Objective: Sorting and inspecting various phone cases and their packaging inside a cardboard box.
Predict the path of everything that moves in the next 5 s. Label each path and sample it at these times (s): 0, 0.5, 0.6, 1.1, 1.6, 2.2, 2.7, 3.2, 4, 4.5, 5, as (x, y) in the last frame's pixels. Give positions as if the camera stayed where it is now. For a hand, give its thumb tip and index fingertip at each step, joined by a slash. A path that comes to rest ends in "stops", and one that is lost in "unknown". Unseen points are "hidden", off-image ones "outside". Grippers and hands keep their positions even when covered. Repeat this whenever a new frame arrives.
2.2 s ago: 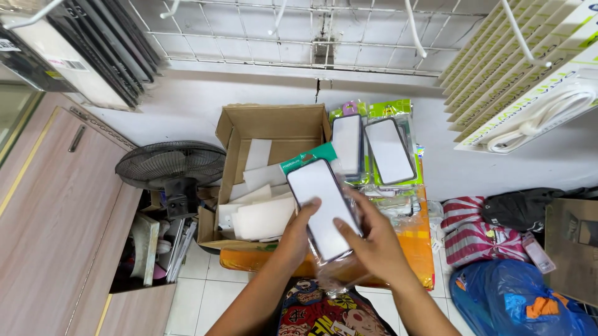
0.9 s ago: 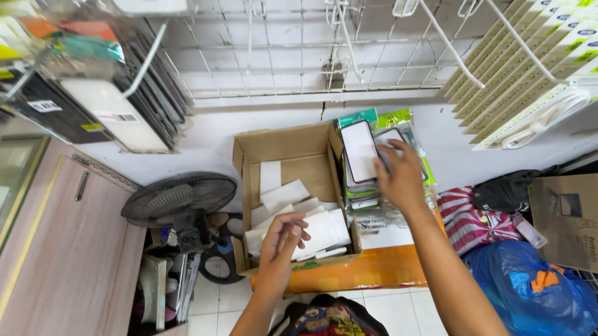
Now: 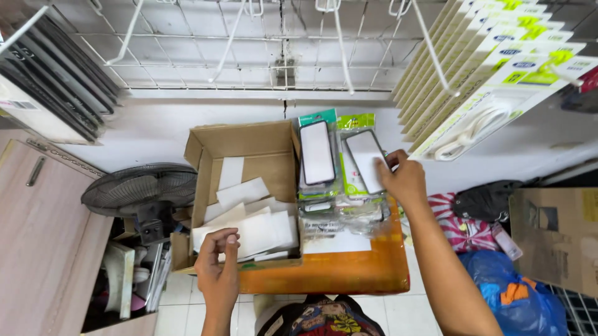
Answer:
gray-edged phone case: (368, 161) (379, 164) (377, 172) (268, 272) (190, 275) (242, 254) (255, 255) (284, 230) (313, 246) (278, 244) (278, 224)
clear pouch with lime-green header: (361, 155) (373, 155) (370, 164) (253, 268) (173, 272) (228, 251) (239, 245) (259, 214) (208, 227) (226, 210) (274, 218)
white foam insert: hidden hidden hidden hidden (240, 257) (231, 259) (247, 261) (277, 234) (309, 248) (274, 246) (274, 226)
left hand: (234, 235)/(236, 231) (247, 238)/(249, 236) (253, 243)/(254, 237) (254, 270)/(271, 246) (145, 283)/(177, 242) (202, 258)/(241, 223) (230, 246)/(252, 221) (265, 259)/(278, 250) (246, 247)/(246, 224) (265, 248)/(273, 240) (287, 275)/(296, 262)
right hand: (377, 161)/(388, 164) (387, 165)/(391, 172) (384, 173)/(386, 180) (283, 271)/(287, 272) (239, 274)/(238, 255) (257, 298)/(255, 291) (257, 301)/(258, 282) (295, 254)/(300, 249) (331, 260)/(333, 250) (308, 267)/(309, 245) (300, 278)/(315, 222)

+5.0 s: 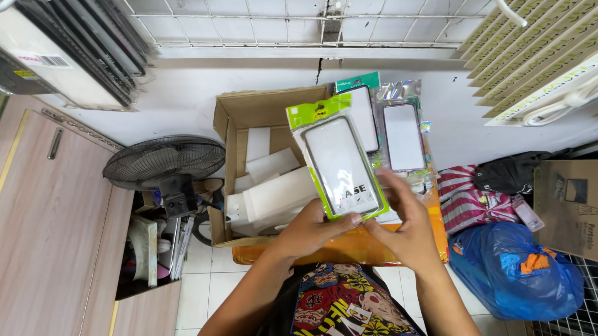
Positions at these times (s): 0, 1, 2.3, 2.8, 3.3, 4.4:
dark purple-edged phone case: (363, 114) (363, 114) (363, 114) (363, 114) (363, 114) (384, 125)
clear pouch with teal header: (363, 101) (363, 101) (363, 101) (363, 101) (363, 101) (391, 116)
gray-edged phone case: (341, 166) (338, 164) (306, 147) (307, 116) (306, 111) (306, 111)
clear pouch with lime-green header: (337, 160) (334, 157) (311, 150) (311, 120) (308, 112) (308, 112)
white foam insert: (341, 166) (338, 164) (306, 147) (307, 116) (306, 111) (306, 111)
left hand: (355, 216)/(361, 205) (347, 222)/(340, 204) (273, 140)/(269, 129) (299, 105)/(307, 94) (301, 140)/(301, 125) (277, 174)/(276, 167)
right hand: (368, 220)/(393, 165) (367, 212)/(368, 204) (378, 213)/(373, 195) (384, 223)/(376, 207) (393, 184)/(397, 166) (394, 129)/(403, 133)

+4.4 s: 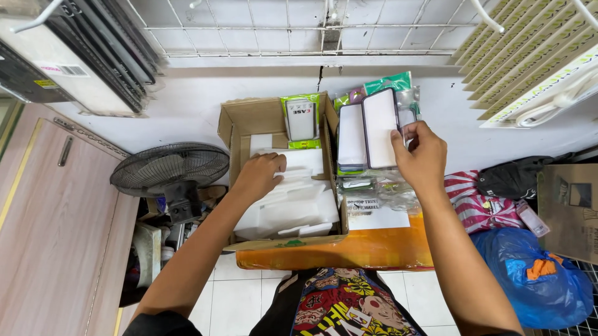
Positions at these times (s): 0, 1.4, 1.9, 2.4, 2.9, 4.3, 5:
dark purple-edged phone case: (381, 129) (337, 189) (386, 166) (396, 193) (395, 186) (384, 191) (372, 203)
clear pouch with teal header: (387, 119) (336, 171) (311, 162) (281, 163) (280, 162) (275, 191) (267, 170)
left hand: (280, 178)/(278, 172) (344, 190)/(340, 184) (334, 187)/(336, 175) (308, 170)/(308, 168) (299, 168)/(301, 166) (319, 180)/(310, 186) (303, 174)/(307, 167)
right hand: (392, 133)/(401, 137) (362, 205)/(372, 186) (404, 188)/(409, 177) (413, 204)/(420, 183) (411, 200)/(420, 179) (406, 201)/(414, 181) (388, 211)/(389, 191)

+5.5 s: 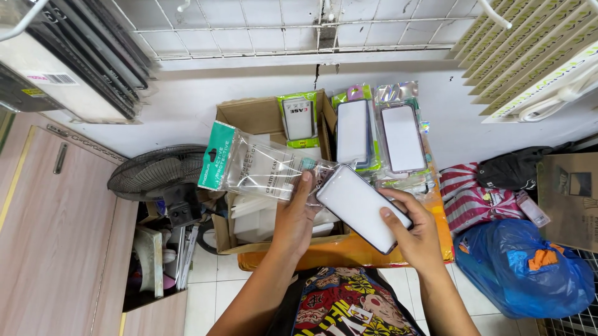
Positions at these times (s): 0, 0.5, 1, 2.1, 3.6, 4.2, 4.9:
dark purple-edged phone case: (363, 208) (363, 209) (364, 207) (347, 194) (348, 156) (363, 150) (353, 174)
clear pouch with teal header: (262, 166) (262, 165) (265, 169) (254, 154) (348, 150) (363, 144) (351, 168)
left hand: (306, 176)/(310, 169) (314, 180)/(316, 171) (334, 188)/(333, 170) (314, 178)/(312, 167) (343, 217)/(340, 189) (336, 223)/(341, 188) (341, 208)/(335, 209)
right hand: (381, 211)/(381, 192) (382, 211)/(380, 191) (382, 208)/(381, 190) (384, 209)/(392, 185) (392, 195)/(364, 173) (401, 215)/(376, 169) (380, 198)/(372, 197)

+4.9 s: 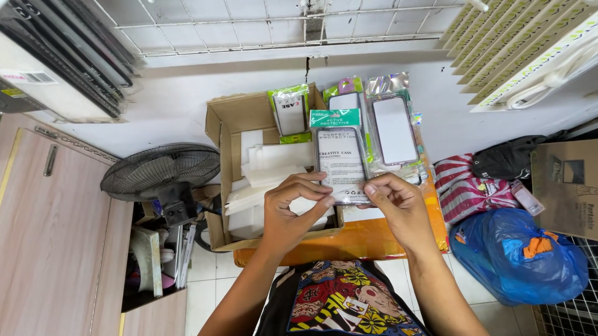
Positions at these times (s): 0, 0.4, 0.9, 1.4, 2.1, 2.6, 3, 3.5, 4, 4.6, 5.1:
dark purple-edged phone case: (343, 166) (340, 160) (338, 160) (330, 166) (285, 120) (302, 112) (295, 112) stops
clear pouch with teal header: (341, 160) (340, 154) (338, 152) (331, 159) (286, 128) (303, 116) (296, 115) stops
blue-edged phone case: (344, 102) (344, 102) (344, 102) (344, 102) (344, 102) (344, 102) (344, 102) (351, 124) (375, 119) (330, 167) (335, 174)
clear pouch with pink hang tab: (345, 93) (345, 93) (345, 93) (345, 93) (345, 93) (345, 93) (345, 93) (360, 114) (384, 109) (337, 153) (339, 161)
white foam insert: hidden hidden hidden hidden hidden hidden hidden (290, 177) (285, 168) (329, 168) (333, 179)
left hand: (330, 200)/(324, 201) (323, 191)/(305, 169) (319, 189)/(304, 165) (309, 190)/(300, 173) (274, 107)/(284, 95) (294, 104)/(303, 91) (302, 156)/(303, 144) (284, 182)/(286, 173) (275, 170)/(279, 167) (315, 161)/(311, 154) (326, 179)/(327, 168)
right hand: (370, 189)/(362, 188) (361, 196)/(366, 191) (365, 196)/(368, 197) (371, 196)/(363, 194) (374, 213)/(370, 202) (390, 215)/(386, 209) (382, 175)/(385, 170) (353, 128)/(380, 123) (385, 118)/(392, 125) (345, 168)/(346, 171) (351, 171)/(351, 175)

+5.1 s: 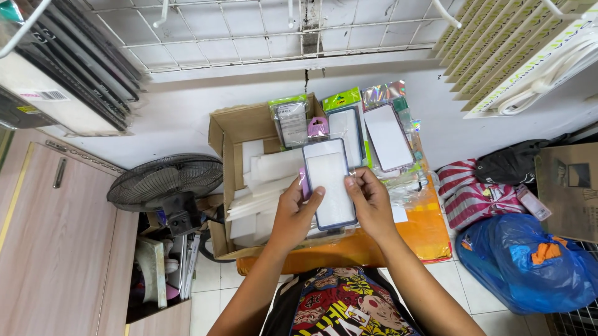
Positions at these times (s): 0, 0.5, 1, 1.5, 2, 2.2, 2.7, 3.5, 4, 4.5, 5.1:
blue-edged phone case: (330, 184) (330, 182) (335, 185) (355, 173) (359, 196) (361, 194) (352, 198) (347, 196) (350, 192) (337, 198) (322, 189)
clear pouch with pink hang tab: (326, 173) (317, 171) (301, 177) (303, 186) (258, 165) (253, 189) (252, 179) (253, 180) (258, 178) (272, 156) (278, 154)
white foam insert: (330, 189) (333, 188) (338, 188) (358, 176) (362, 199) (364, 197) (356, 201) (350, 200) (353, 196) (341, 201) (327, 193)
left hand: (322, 189)/(324, 178) (327, 204)/(327, 191) (332, 217)/(332, 202) (334, 219)/(344, 210) (295, 183)/(293, 175) (293, 185)/(293, 184) (291, 185)/(298, 168) (281, 181)/(288, 173) (293, 180)/(300, 171) (313, 188)/(315, 173) (311, 189)/(313, 187)
right hand: (347, 180)/(347, 185) (345, 199)/(349, 191) (349, 196)/(354, 185) (372, 187)/(372, 175) (372, 199)/(373, 182) (374, 198)/(376, 180) (365, 203)/(368, 185) (360, 202)/(364, 184) (363, 200)/(368, 181) (352, 202)/(357, 183) (362, 222)/(367, 198)

